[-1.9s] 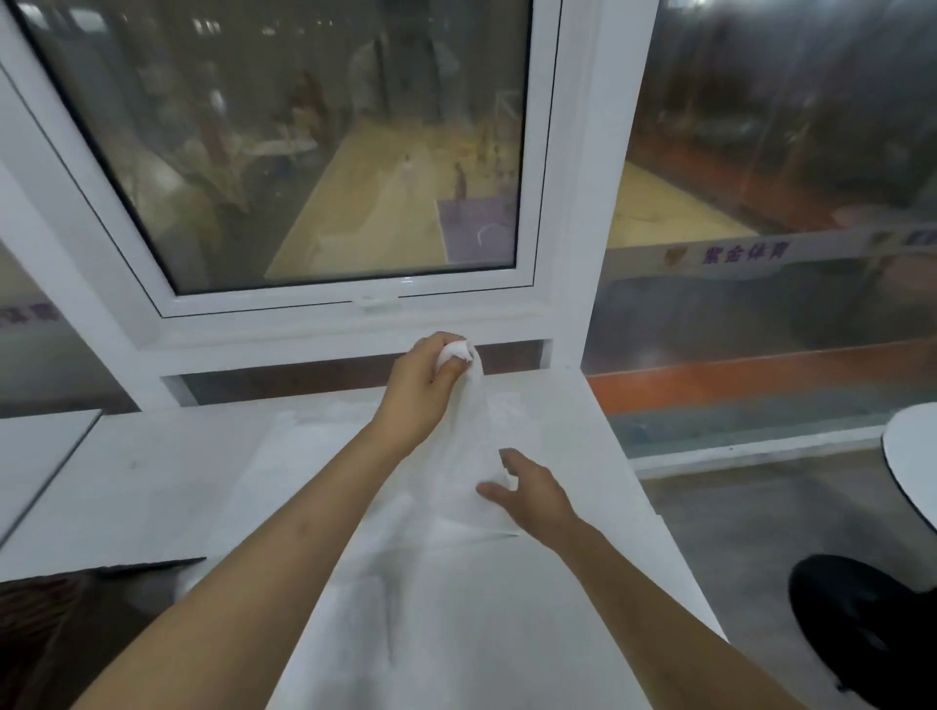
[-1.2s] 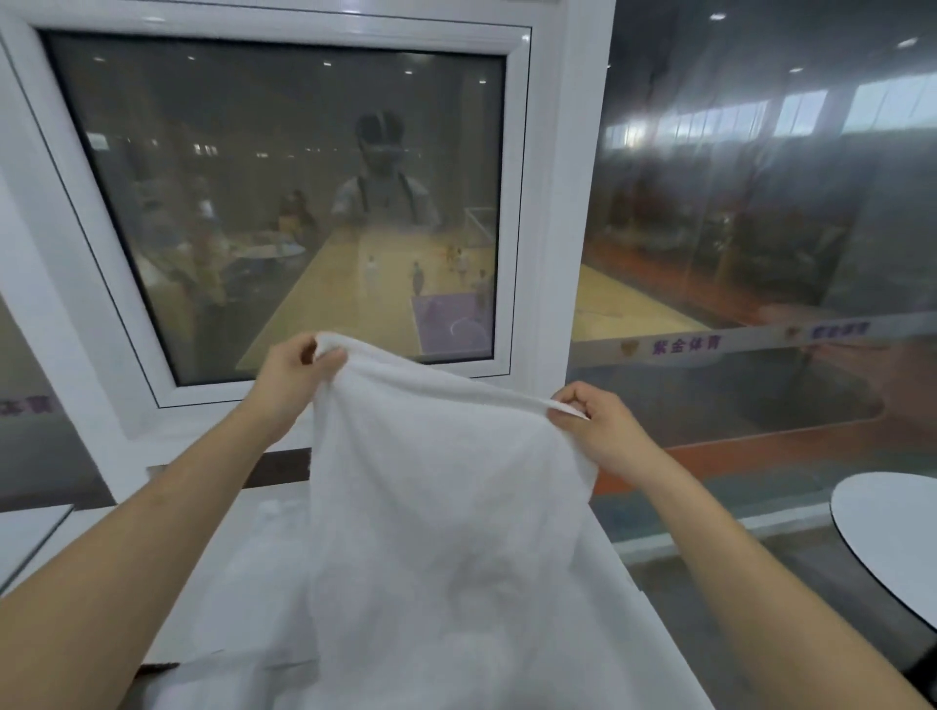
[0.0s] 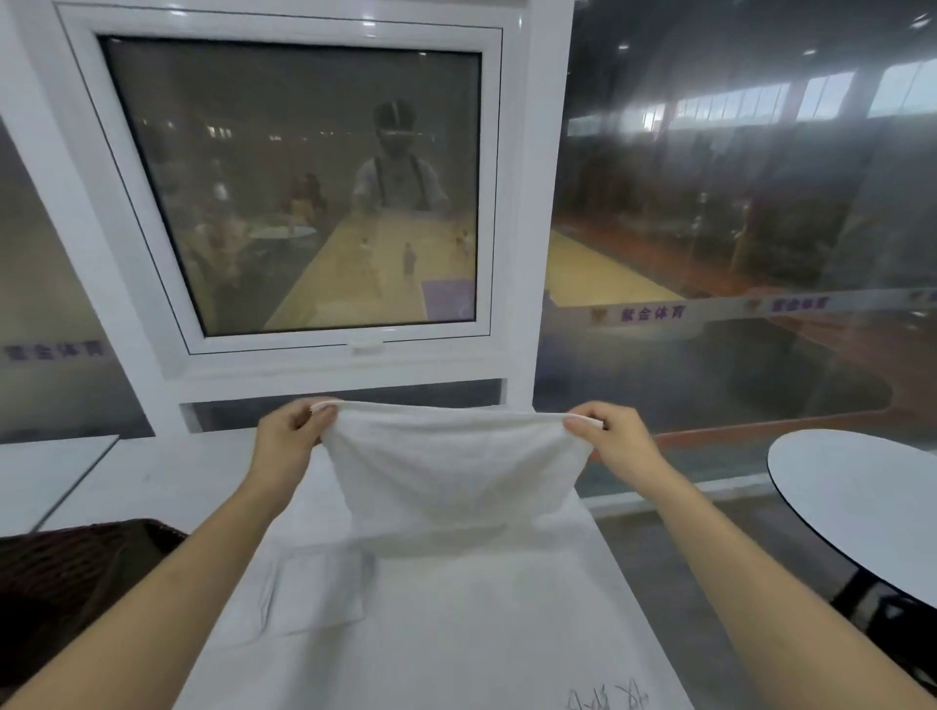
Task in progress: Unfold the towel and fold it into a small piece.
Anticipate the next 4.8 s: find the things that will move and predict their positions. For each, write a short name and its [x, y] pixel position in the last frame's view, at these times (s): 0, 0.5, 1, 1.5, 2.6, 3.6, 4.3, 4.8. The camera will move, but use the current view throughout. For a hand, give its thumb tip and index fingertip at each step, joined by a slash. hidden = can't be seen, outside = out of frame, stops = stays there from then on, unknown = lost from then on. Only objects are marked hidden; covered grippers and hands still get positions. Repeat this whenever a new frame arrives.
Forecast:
white towel: [457, 471] [499, 665] [490, 669] [456, 609] [453, 587] [465, 587] [472, 524] [471, 490]
left hand: [330, 412]/[341, 408] [351, 641]/[366, 636] [366, 619]/[378, 613] [352, 564]/[361, 563] [371, 560]/[370, 555] [414, 641]/[411, 639] [409, 466]/[410, 467] [391, 460]/[395, 457]
right hand: [570, 425]/[567, 429] [622, 611]/[620, 623] [592, 579]/[589, 585] [532, 511]/[527, 516] [496, 520]/[495, 511] [537, 654]/[530, 648] [542, 497]/[549, 497] [554, 464]/[555, 464]

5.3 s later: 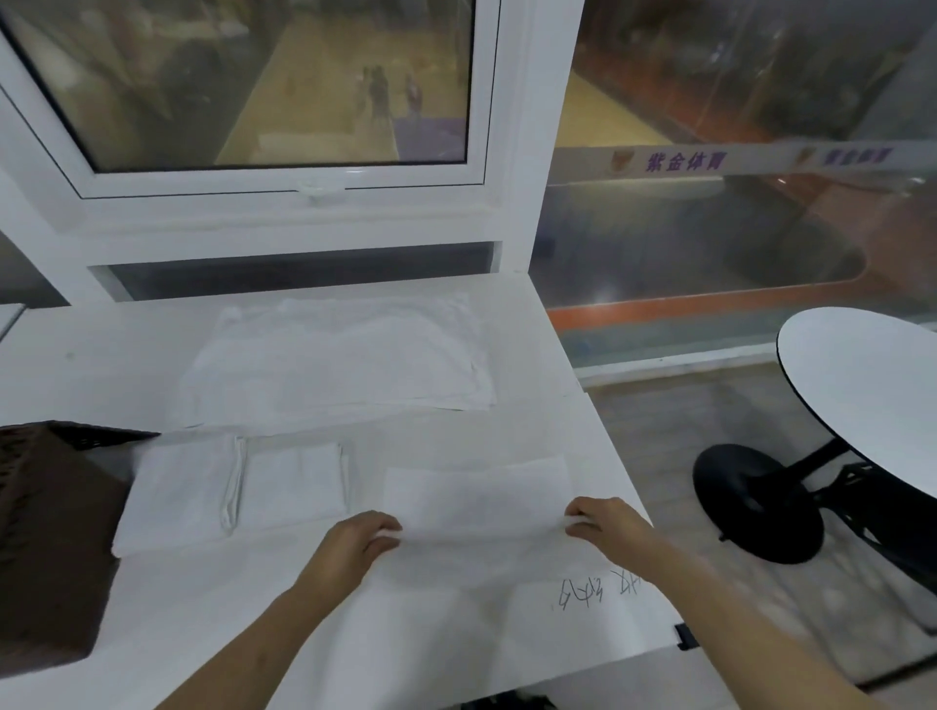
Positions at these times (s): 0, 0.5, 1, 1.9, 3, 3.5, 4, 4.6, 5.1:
white towel: [480, 524] [481, 516] [476, 513] [481, 534] [466, 369] [464, 511] [466, 487] stops
left hand: [395, 541]/[398, 535] [399, 472]/[402, 466] [436, 538]/[435, 526] [439, 471]/[434, 480] [417, 384]/[405, 384] [423, 548]/[417, 547] [423, 479]/[417, 486] [469, 488]/[459, 464] [454, 502]/[425, 480]
right hand: [569, 529]/[573, 530] [547, 463]/[550, 462] [489, 495]/[470, 475] [506, 483]/[503, 467] [513, 385]/[509, 358] [512, 538]/[515, 536] [505, 473]/[512, 479] [492, 478]/[493, 454] [492, 486]/[494, 461]

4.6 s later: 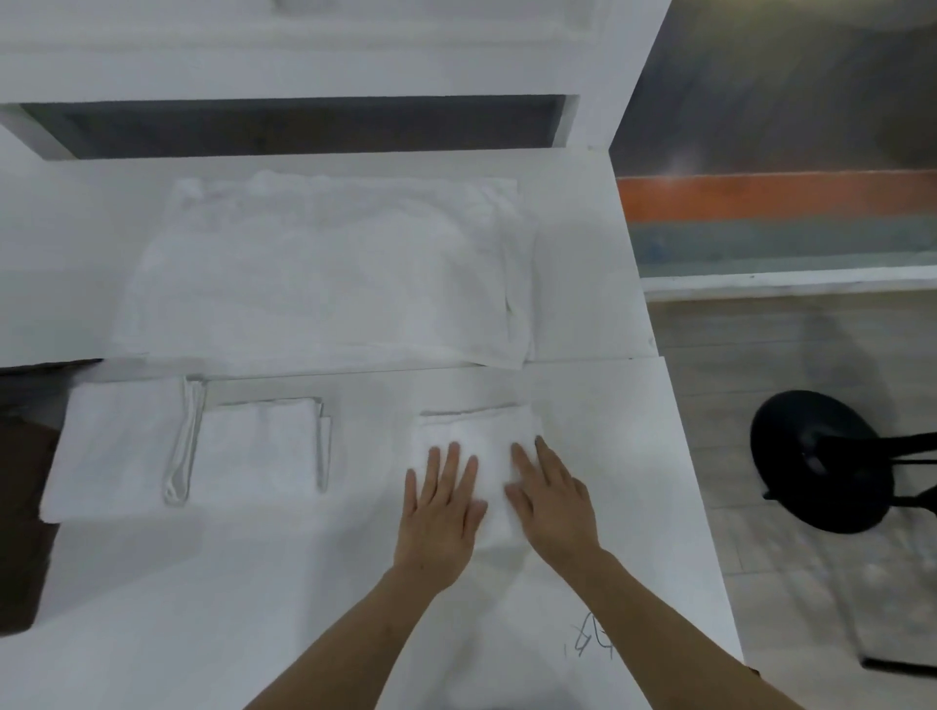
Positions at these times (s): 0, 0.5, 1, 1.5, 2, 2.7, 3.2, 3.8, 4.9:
white towel: [477, 471] [476, 471] [339, 465] [81, 444] [89, 444] [91, 445] [111, 445] stops
left hand: [479, 499]/[469, 456] [458, 504]/[424, 468] [289, 497]/[264, 445] [2, 468]/outside [69, 485]/[77, 443] [77, 483]/[93, 443] [299, 423]/[298, 389] [491, 347]/[493, 326] [421, 250]/[430, 239]
right hand: [512, 483]/[518, 444] [510, 489]/[519, 451] [380, 482]/[396, 439] [111, 449]/[126, 405] [105, 482]/[139, 441] [136, 483]/[152, 445] [393, 438]/[400, 412] [534, 394]/[537, 355] [492, 339]/[517, 293]

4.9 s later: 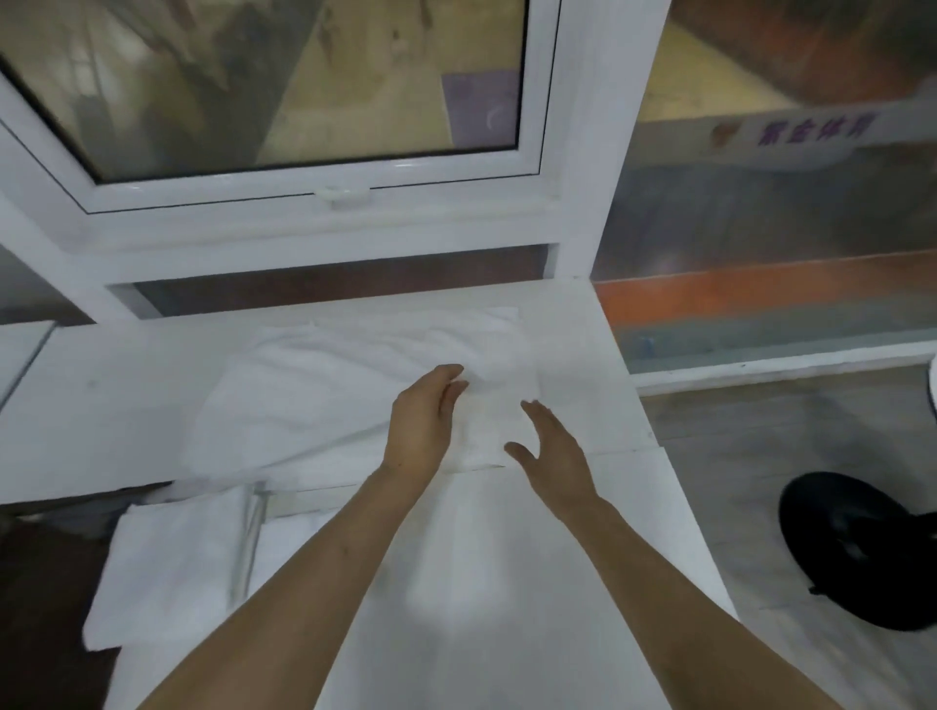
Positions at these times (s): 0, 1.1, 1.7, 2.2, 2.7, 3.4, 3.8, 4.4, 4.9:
white towel: [373, 403] [436, 478] [429, 329] [463, 469] outside outside [527, 702] [519, 669] [518, 665]
left hand: [453, 380]/[458, 370] [153, 214]/[179, 245] outside [64, 416]/[99, 440] outside outside [353, 650]/[365, 656] [373, 581]/[375, 570] outside
right hand: [510, 443]/[527, 403] [604, 405]/[604, 414] outside/[709, 3] [823, 426]/[799, 432] outside outside [622, 579]/[622, 590] [577, 548]/[573, 521] outside/[591, 692]

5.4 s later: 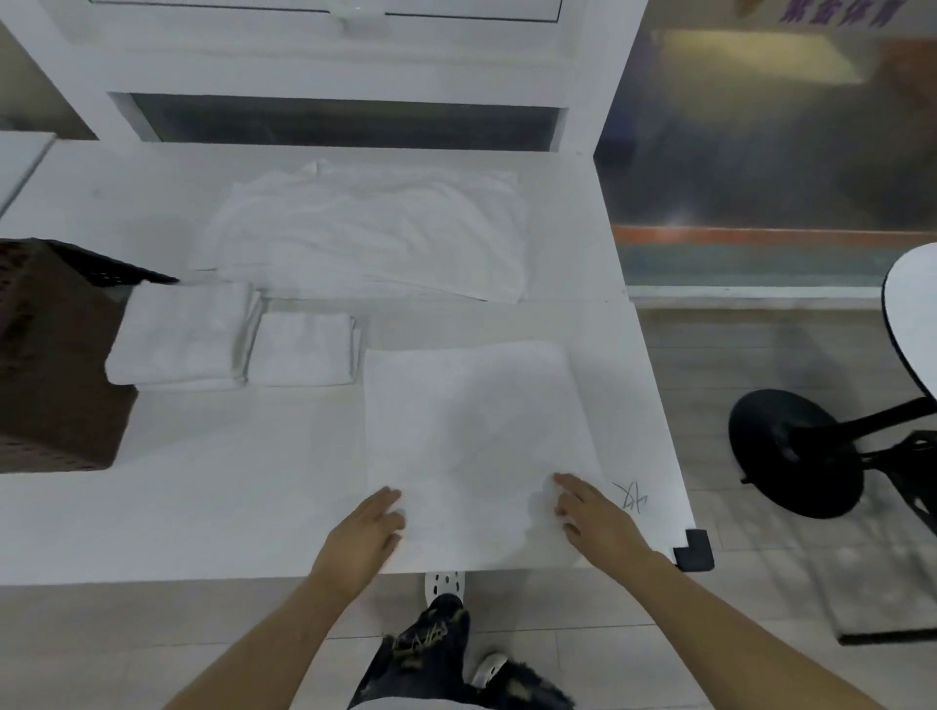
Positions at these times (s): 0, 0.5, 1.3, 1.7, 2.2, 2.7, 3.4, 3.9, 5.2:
white towel: [480, 454] [482, 455] [468, 428] [483, 429] [500, 450] [511, 459] [508, 366] [514, 358] [490, 395]
left hand: [390, 538]/[397, 531] [378, 485]/[386, 484] [392, 370]/[396, 371] [421, 434]/[423, 425] [454, 412]/[440, 384] [473, 393]/[463, 398] [498, 298]/[503, 294] [462, 360]/[469, 346] [448, 372]/[440, 386]
right hand: [569, 522]/[563, 516] [586, 490]/[584, 488] [559, 389]/[557, 383] [490, 425]/[470, 397] [523, 443]/[524, 410] [549, 446]/[537, 422] [571, 311]/[579, 296] [561, 367]/[561, 350] [529, 383]/[534, 395]

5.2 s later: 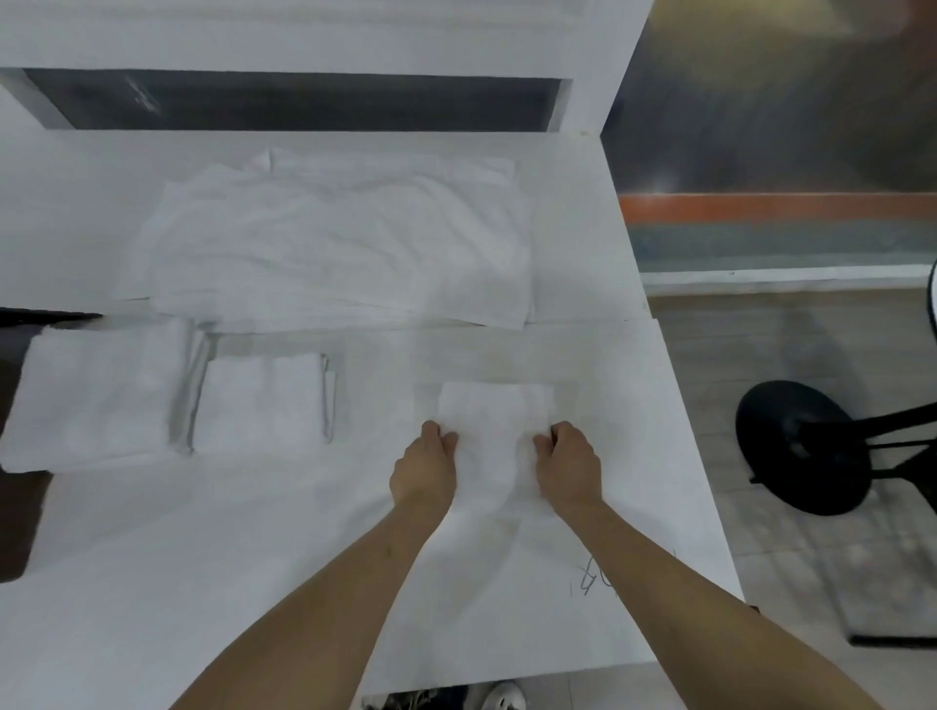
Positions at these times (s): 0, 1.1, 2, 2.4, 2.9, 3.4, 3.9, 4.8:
white towel: [496, 447] [483, 476] [198, 558] [133, 541] [116, 528] stops
left hand: [446, 430]/[436, 446] [479, 495]/[467, 449] [143, 611]/[144, 564] [78, 613]/[86, 558] [82, 591]/[83, 538] [325, 444]/[323, 407] [485, 343]/[482, 325] [501, 267]/[498, 277]
right hand: [544, 435]/[550, 448] [513, 507]/[509, 458] [206, 614]/[200, 548] [134, 602]/[134, 539] [163, 580]/[174, 527] [428, 442]/[438, 405] [548, 357]/[552, 331] [549, 359]/[561, 324]

